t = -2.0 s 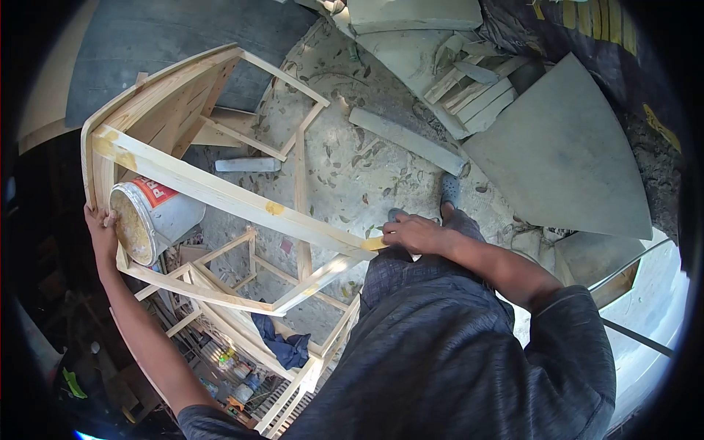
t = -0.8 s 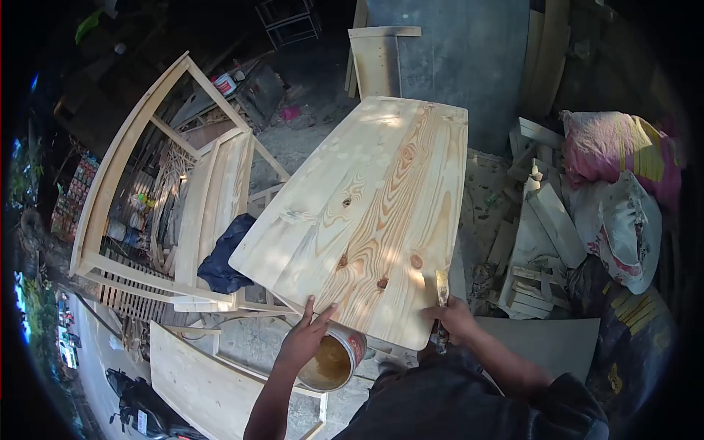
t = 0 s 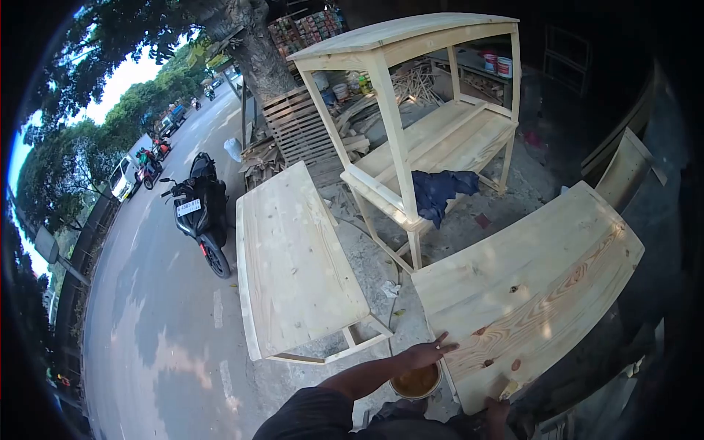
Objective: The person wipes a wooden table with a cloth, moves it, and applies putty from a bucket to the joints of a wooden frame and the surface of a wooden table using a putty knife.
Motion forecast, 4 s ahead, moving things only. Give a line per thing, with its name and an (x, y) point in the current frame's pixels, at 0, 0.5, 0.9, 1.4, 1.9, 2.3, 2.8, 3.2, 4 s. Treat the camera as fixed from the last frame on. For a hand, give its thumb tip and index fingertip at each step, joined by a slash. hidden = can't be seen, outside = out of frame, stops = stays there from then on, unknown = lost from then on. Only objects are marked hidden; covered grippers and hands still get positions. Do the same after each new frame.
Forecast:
white putty bucket with red label: (416, 378) (413, 354) (384, 380) (425, 341) (471, 323) (475, 283) (467, 280) (468, 275) (427, 268)
putty knife: (505, 397) (489, 358) (480, 332) (555, 298) (569, 288) (564, 308) (540, 333) (542, 322) (544, 318)
pine table with knotted reddish grain: (528, 291) (526, 257) stops
left hand: (435, 355)/(440, 352) (398, 338)/(402, 332) (353, 355)/(354, 352) (391, 318)/(386, 318) (453, 316)/(443, 324) (451, 289)/(446, 296) (442, 278)/(434, 286) (451, 271)/(427, 269) (419, 283)/(410, 291)
right hand: (488, 398)/(492, 390) (479, 360)/(486, 360) (471, 337)/(481, 336) (550, 304)/(552, 304) (567, 292)/(562, 288) (560, 311)/(559, 309) (537, 344)/(543, 331) (539, 322)/(539, 320) (540, 323)/(542, 323)

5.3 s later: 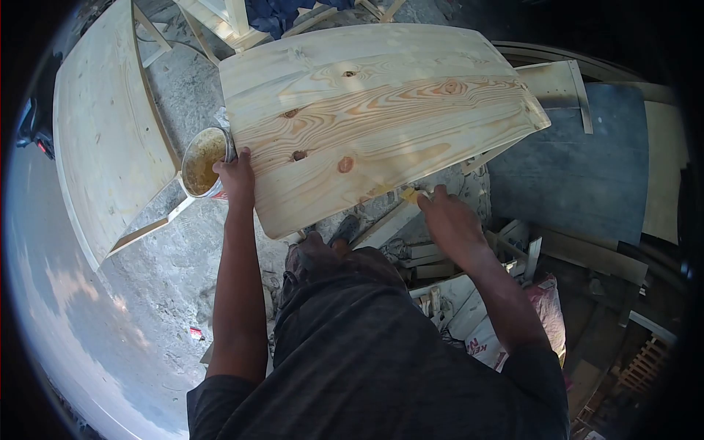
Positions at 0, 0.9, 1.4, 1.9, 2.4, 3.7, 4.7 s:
putty knife: (418, 197) (384, 190) (374, 189) (384, 184) (369, 181) (345, 168) (445, 226)
right hand: (428, 215)/(420, 202) (416, 206)/(403, 198) (400, 202)/(391, 198) (396, 192)/(387, 184) (386, 198)/(381, 192) (358, 182)/(353, 171) (444, 230)/(437, 230)

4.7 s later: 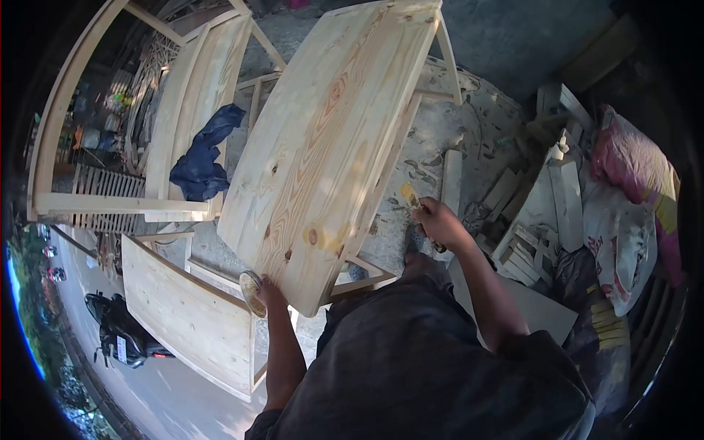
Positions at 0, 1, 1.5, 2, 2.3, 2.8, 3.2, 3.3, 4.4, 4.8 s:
white putty bucket with red label: (254, 294) (272, 238) (315, 224) (323, 219) (307, 199) (278, 214) (288, 169) (298, 146) (314, 105) (315, 104)
putty knife: (417, 207) (391, 231) (336, 218) (326, 210) (393, 217) (418, 160) (423, 159) (426, 148) (423, 101) (417, 114)
left hand: (264, 272)/(265, 277) (250, 289)/(245, 275) (303, 271)/(310, 257) (307, 271)/(312, 257) (284, 253)/(280, 228) (261, 246)/(239, 234) (269, 185)/(257, 188) (279, 163)/(264, 168) (307, 109)/(276, 113) (309, 108)/(277, 111)
right hand: (416, 212)/(416, 214) (396, 252)/(385, 216) (345, 244)/(346, 228) (327, 242)/(333, 227) (405, 242)/(407, 220) (420, 177)/(420, 162) (425, 178)/(421, 164) (428, 170)/(423, 155) (425, 120)/(418, 112) (420, 130)/(414, 120)

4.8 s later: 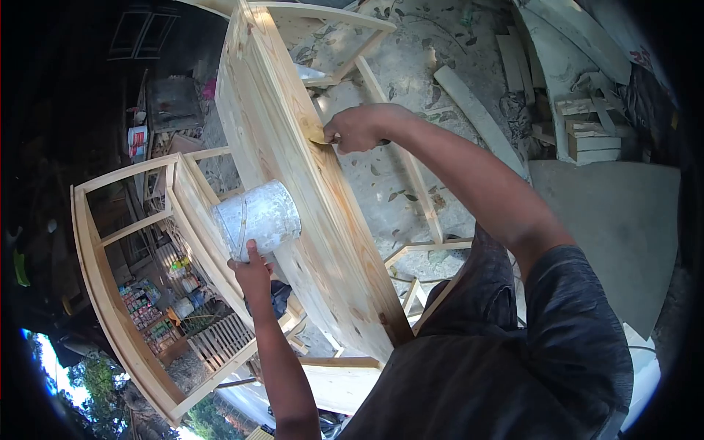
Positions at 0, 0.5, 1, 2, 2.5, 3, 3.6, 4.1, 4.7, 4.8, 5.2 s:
white putty bucket with red label: (256, 221) (267, 298) (322, 373) (376, 367) (358, 383) (230, 289) (198, 140) (182, 80) (201, 76) (203, 77) (205, 83)
putty knife: (327, 139) (318, 265) (322, 267) (304, 179) (292, 165) (281, 163) (282, 3) (264, 8) (265, 6) (251, 10) (255, 20)
left hand: (251, 238)/(242, 255) (272, 318)/(276, 322) (325, 382)/(332, 382) (385, 356)/(392, 346) (337, 370)/(344, 366) (213, 317)/(224, 313) (180, 157)/(186, 163) (156, 93)/(158, 103) (180, 88)/(183, 97) (182, 88)/(186, 98) (188, 95)/(194, 105)
right hand: (345, 153)/(335, 144) (339, 264)/(336, 256) (337, 267)/(336, 261) (309, 214)/(328, 194) (296, 179)/(305, 171) (295, 173)/(301, 168) (282, 8)/(292, 10) (271, 5)/(272, 8) (266, 9)/(265, 11) (257, 10)/(257, 11) (256, 19)/(257, 21)

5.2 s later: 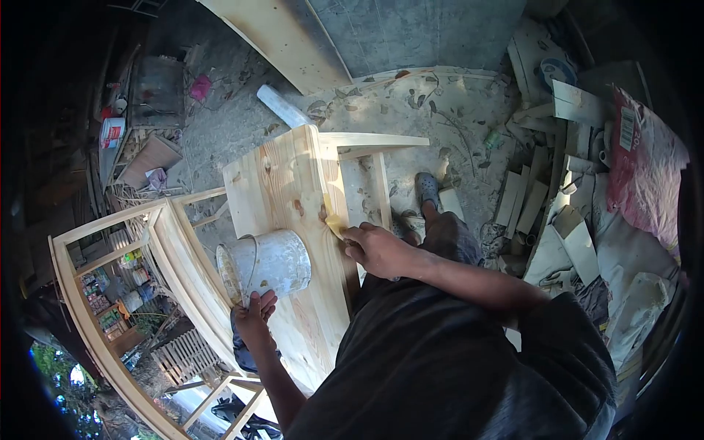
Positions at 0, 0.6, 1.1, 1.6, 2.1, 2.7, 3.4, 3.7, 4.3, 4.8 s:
white putty bucket with red label: (264, 266) (263, 264) (264, 263) (265, 262) (265, 261) (263, 263) (247, 235) (265, 218) (273, 222) (354, 181)
putty knife: (342, 231) (345, 223) (355, 216) (350, 142) (346, 133) (354, 136) (349, 136) (349, 165) (352, 178) (401, 163)
left hand: (253, 292)/(256, 293) (257, 291)/(258, 290) (258, 288)/(260, 293) (265, 289)/(258, 298) (265, 290)/(255, 299) (264, 290)/(254, 298) (243, 272)/(237, 278) (254, 260)/(243, 263) (265, 264)/(255, 269) (318, 262)/(320, 258)
right hand: (349, 245)/(342, 226) (353, 249)/(349, 232) (374, 234)/(359, 223) (372, 153)/(347, 141) (362, 141)/(351, 136) (373, 150)/(355, 139) (374, 149)/(360, 143) (366, 186)/(355, 171) (366, 192)/(359, 185) (484, 187)/(463, 169)

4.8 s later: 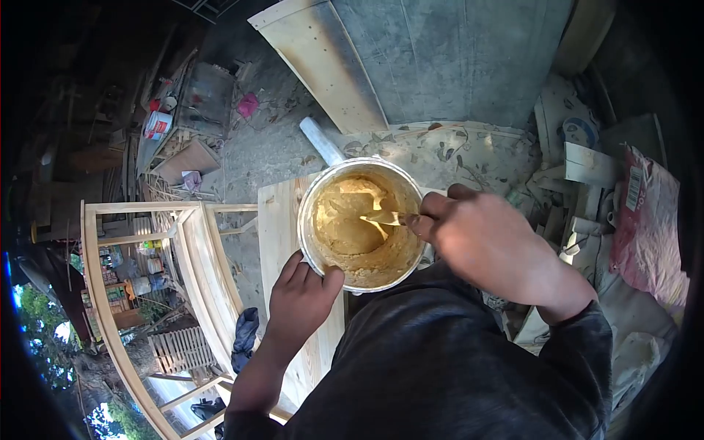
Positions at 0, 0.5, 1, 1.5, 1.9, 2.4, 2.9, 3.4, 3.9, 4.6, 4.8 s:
white putty bucket with red label: (362, 224) (432, 227) (434, 235) (426, 167) (357, 139) (363, 145) (358, 146) (359, 143) (359, 138) (335, 132) (339, 134)
putty knife: (391, 218) (420, 198) (421, 215) (525, 208) (463, 207) (452, 199) (457, 199) (453, 191) (448, 179) (385, 87) (364, 90)
left hand: (324, 280)/(327, 276) (397, 269)/(394, 272) (400, 273)/(400, 273) (396, 197)/(394, 190) (347, 152)/(341, 155) (354, 156)/(350, 153) (350, 155)/(345, 155) (351, 155)/(346, 156) (350, 149)/(343, 152) (354, 149)/(341, 139) (366, 151)/(351, 139)
right hand: (449, 241)/(436, 226) (431, 234)/(435, 218) (425, 244)/(431, 233) (528, 230)/(526, 214) (466, 218)/(466, 209) (456, 210)/(452, 201) (458, 208)/(453, 202) (456, 200)/(453, 200) (453, 181)/(448, 182) (374, 89)/(382, 103) (367, 105)/(374, 102)

